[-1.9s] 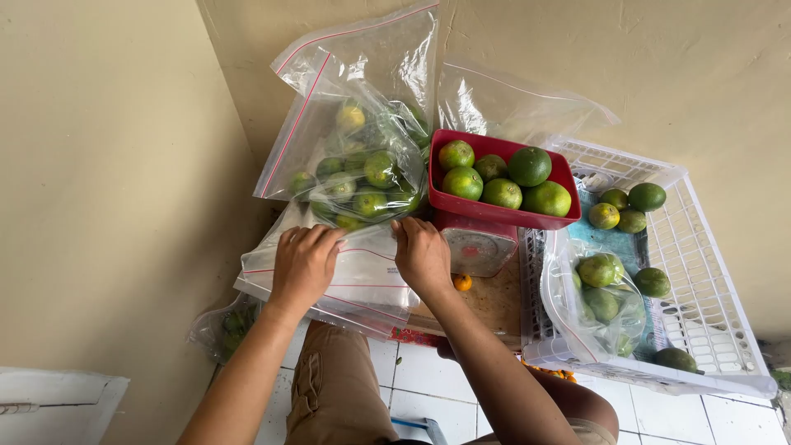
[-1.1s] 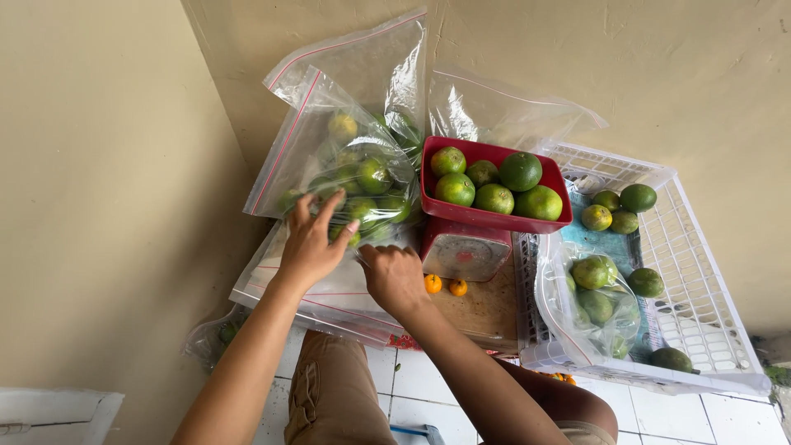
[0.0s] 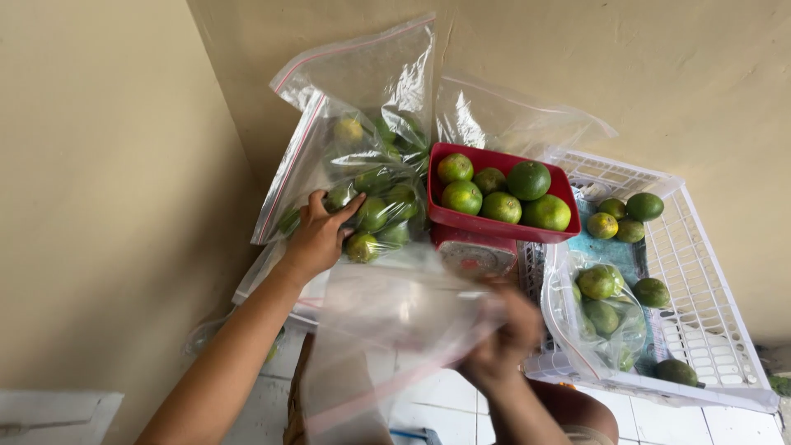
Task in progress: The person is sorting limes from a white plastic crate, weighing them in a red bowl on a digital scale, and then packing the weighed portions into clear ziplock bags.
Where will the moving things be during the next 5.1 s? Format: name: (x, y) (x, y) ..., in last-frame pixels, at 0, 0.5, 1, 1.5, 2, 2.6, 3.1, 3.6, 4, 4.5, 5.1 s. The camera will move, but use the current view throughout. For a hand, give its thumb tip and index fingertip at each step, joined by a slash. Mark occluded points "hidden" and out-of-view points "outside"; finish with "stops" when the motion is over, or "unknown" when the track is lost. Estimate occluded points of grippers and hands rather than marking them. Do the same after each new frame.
clear ziplock bag with red seal: (389, 340) (511, 269) (402, 260) (402, 287) (404, 292) (388, 311) (391, 326) (378, 294) (380, 302) (389, 287) (416, 285)
left hand: (347, 232)/(362, 197) (255, 283)/(319, 247) (270, 279)/(270, 283) (322, 270)/(280, 251) (480, 412)/(398, 298) (388, 309)/(398, 314) (395, 324)/(388, 299) (349, 303)/(345, 298) (310, 292)/(309, 293) (352, 253)/(355, 244) (398, 239)/(393, 216)
right hand: (481, 314)/(474, 302) (597, 252)/(586, 282) (537, 292)/(511, 283) (516, 271)/(505, 282) (468, 273)/(456, 269) (422, 327)/(420, 297) (441, 322)/(422, 319) (480, 301)/(484, 301) (497, 292)/(487, 316) (496, 232)/(485, 218) (511, 191)/(542, 164)

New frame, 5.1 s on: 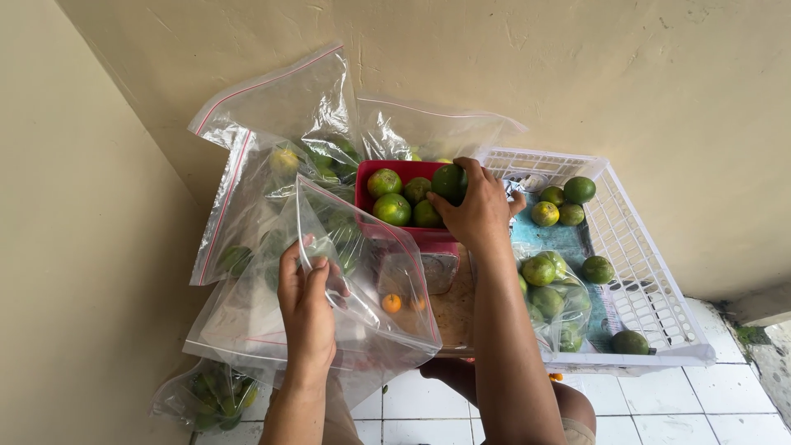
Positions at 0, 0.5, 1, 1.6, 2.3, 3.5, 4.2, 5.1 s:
clear ziplock bag with red seal: (352, 303) (342, 311) (320, 306) (330, 322) (337, 311) (335, 307) (323, 322) (312, 329)
dark green lime: (450, 182) (384, 296) (359, 309) (304, 370) hidden hidden hidden hidden
bright green lime: (392, 210) (392, 210) (392, 210) (392, 210) (392, 210) (424, 217) (322, 312) hidden
left hand: (321, 262)/(315, 239) (327, 267)/(343, 289) (282, 266)/(309, 244) (275, 280)/(298, 249) (255, 271)/(274, 236) (263, 262)/(279, 235) (254, 276)/(275, 249) (225, 289)/(250, 260)
right hand: (430, 197)/(456, 167) (376, 326)/(377, 274) (359, 339)/(349, 290) (356, 324)/(360, 278) (429, 224)/(430, 216) (449, 194)/(418, 193) (310, 340)/(319, 291) (364, 214)/(368, 216)

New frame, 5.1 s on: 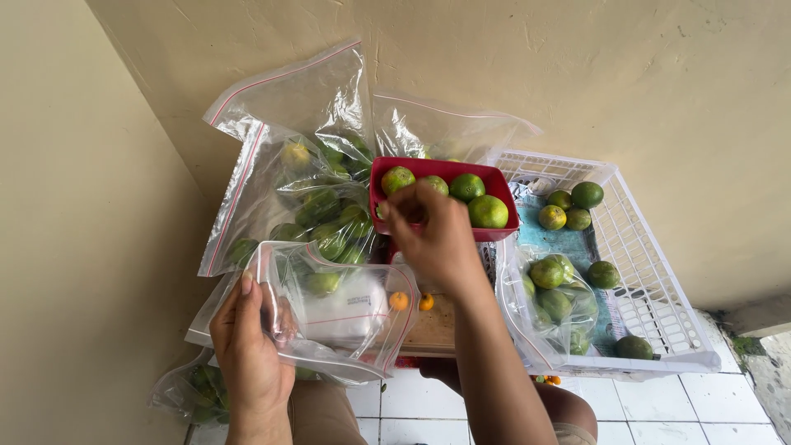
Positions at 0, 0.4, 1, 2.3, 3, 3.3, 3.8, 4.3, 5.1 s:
clear ziplock bag with red seal: (331, 321) (334, 322) (337, 321) (318, 328) (327, 327) (326, 329) (331, 327) (325, 339) (322, 339)
yellow-green blemished lime: (398, 182) (397, 181) (402, 236) (302, 354) hidden hidden hidden hidden hidden
light green lime: (446, 211) (446, 211) (446, 211) (446, 211) (443, 204) (438, 205) (447, 215) (370, 307) (330, 359)
left hand: (249, 278)/(272, 251) (251, 272)/(267, 313) (261, 275)/(276, 244) (254, 289)/(266, 332) (254, 285)/(278, 266) (251, 285)/(262, 333) (258, 287)/(282, 267) (266, 296)/(294, 288) (246, 302)/(270, 274)
right hand: (386, 209)/(389, 211) (389, 195)/(404, 165) (424, 208)/(391, 209) (323, 317)/(326, 288) (422, 208)/(453, 196) (420, 221)/(450, 187) (477, 189)/(447, 190) (352, 332)/(356, 290) (341, 339)/(354, 298)

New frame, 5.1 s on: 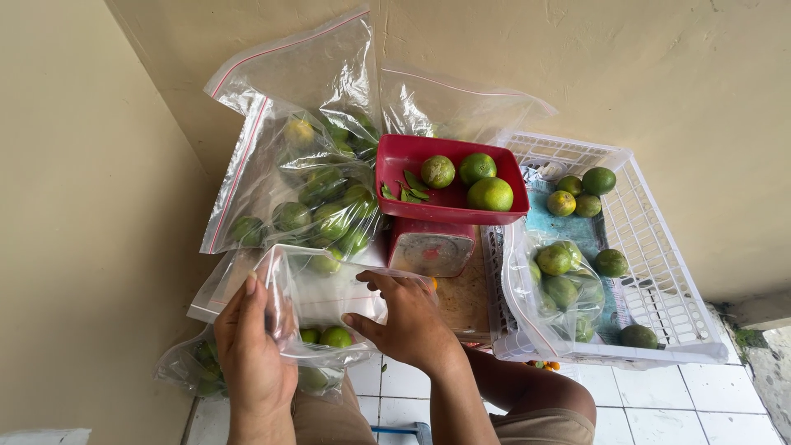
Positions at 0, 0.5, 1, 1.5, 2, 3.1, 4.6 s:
clear ziplock bag with red seal: (328, 319) (327, 316) (329, 314) (330, 314) (328, 322) (327, 317) (344, 316)
brown-speckled lime: (438, 172) (438, 172) (439, 168) (430, 172) (346, 302) hidden hidden
large yellow-green lime: (489, 195) (489, 195) (489, 195) (489, 195) (489, 195) (489, 195) (472, 207)
left hand: (251, 280)/(275, 253) (236, 279)/(260, 252) (237, 276)/(269, 273) (245, 276)/(265, 247) (246, 280)/(262, 328) (244, 276)/(265, 249) (266, 270)/(288, 247)
right hand: (346, 319)/(359, 280) (399, 259)/(399, 243) (422, 181)/(448, 153) (423, 183)/(425, 153) (324, 302)/(332, 295) (414, 230)/(422, 211) (458, 220)/(473, 171)

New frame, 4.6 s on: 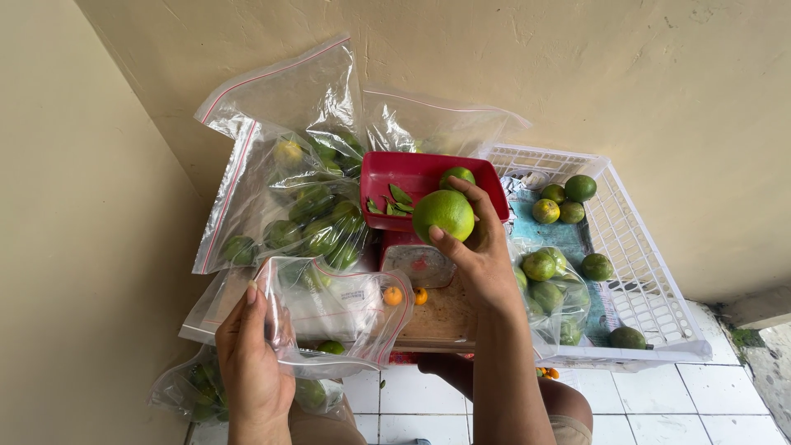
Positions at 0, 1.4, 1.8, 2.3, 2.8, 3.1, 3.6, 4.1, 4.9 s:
clear ziplock bag with red seal: (329, 329) (313, 265) (308, 270) (296, 220) (310, 241) (314, 243) (326, 254) (330, 253) (317, 254)
large yellow-green lime: (442, 218) (311, 245) hidden hidden hidden hidden hidden hidden hidden
medium green lime: (457, 180) (457, 180) (457, 180) (457, 180) (457, 180) (455, 182) (452, 184) (443, 164) (392, 192)
left hand: (251, 287)/(273, 264) (214, 195)/(261, 197) (209, 185)/(246, 159) (160, 134)/(195, 91) (209, 173)/(250, 185) (206, 172)/(247, 162) (238, 174)/(263, 150) stops
right hand: (433, 231)/(447, 185) (297, 284)/(297, 195) (303, 271)/(301, 238) (287, 212)/(302, 165) (301, 214)/(317, 156) (386, 156)/(380, 139) (440, 198)/(454, 172) (428, 145)/(437, 147) (368, 213)/(382, 167)

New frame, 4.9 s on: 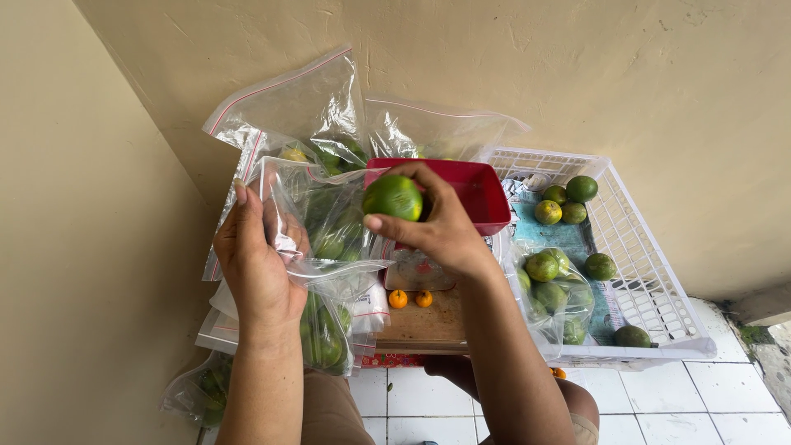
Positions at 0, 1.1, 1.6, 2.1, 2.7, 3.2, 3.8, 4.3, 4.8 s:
clear ziplock bag with red seal: (321, 262) (319, 261) (324, 267) (324, 260) (374, 285) (355, 265) (300, 242) (304, 249) (306, 259)
left hand: (244, 190)/(267, 165) (233, 191)/(259, 165) (239, 188)/(272, 191) (216, 216)/(197, 185) (336, 314)/(315, 247) (266, 248)/(270, 236) (199, 180)/(211, 182) (205, 189)/(215, 188) (213, 190)/(223, 189)
right hand: (369, 222)/(383, 176) (339, 242)/(332, 231) (377, 244)/(377, 239) (415, 188)/(405, 196) (445, 180)/(433, 187) (478, 176)/(461, 179) (426, 171)/(408, 179) (416, 187)/(401, 188) (417, 200)/(406, 206)

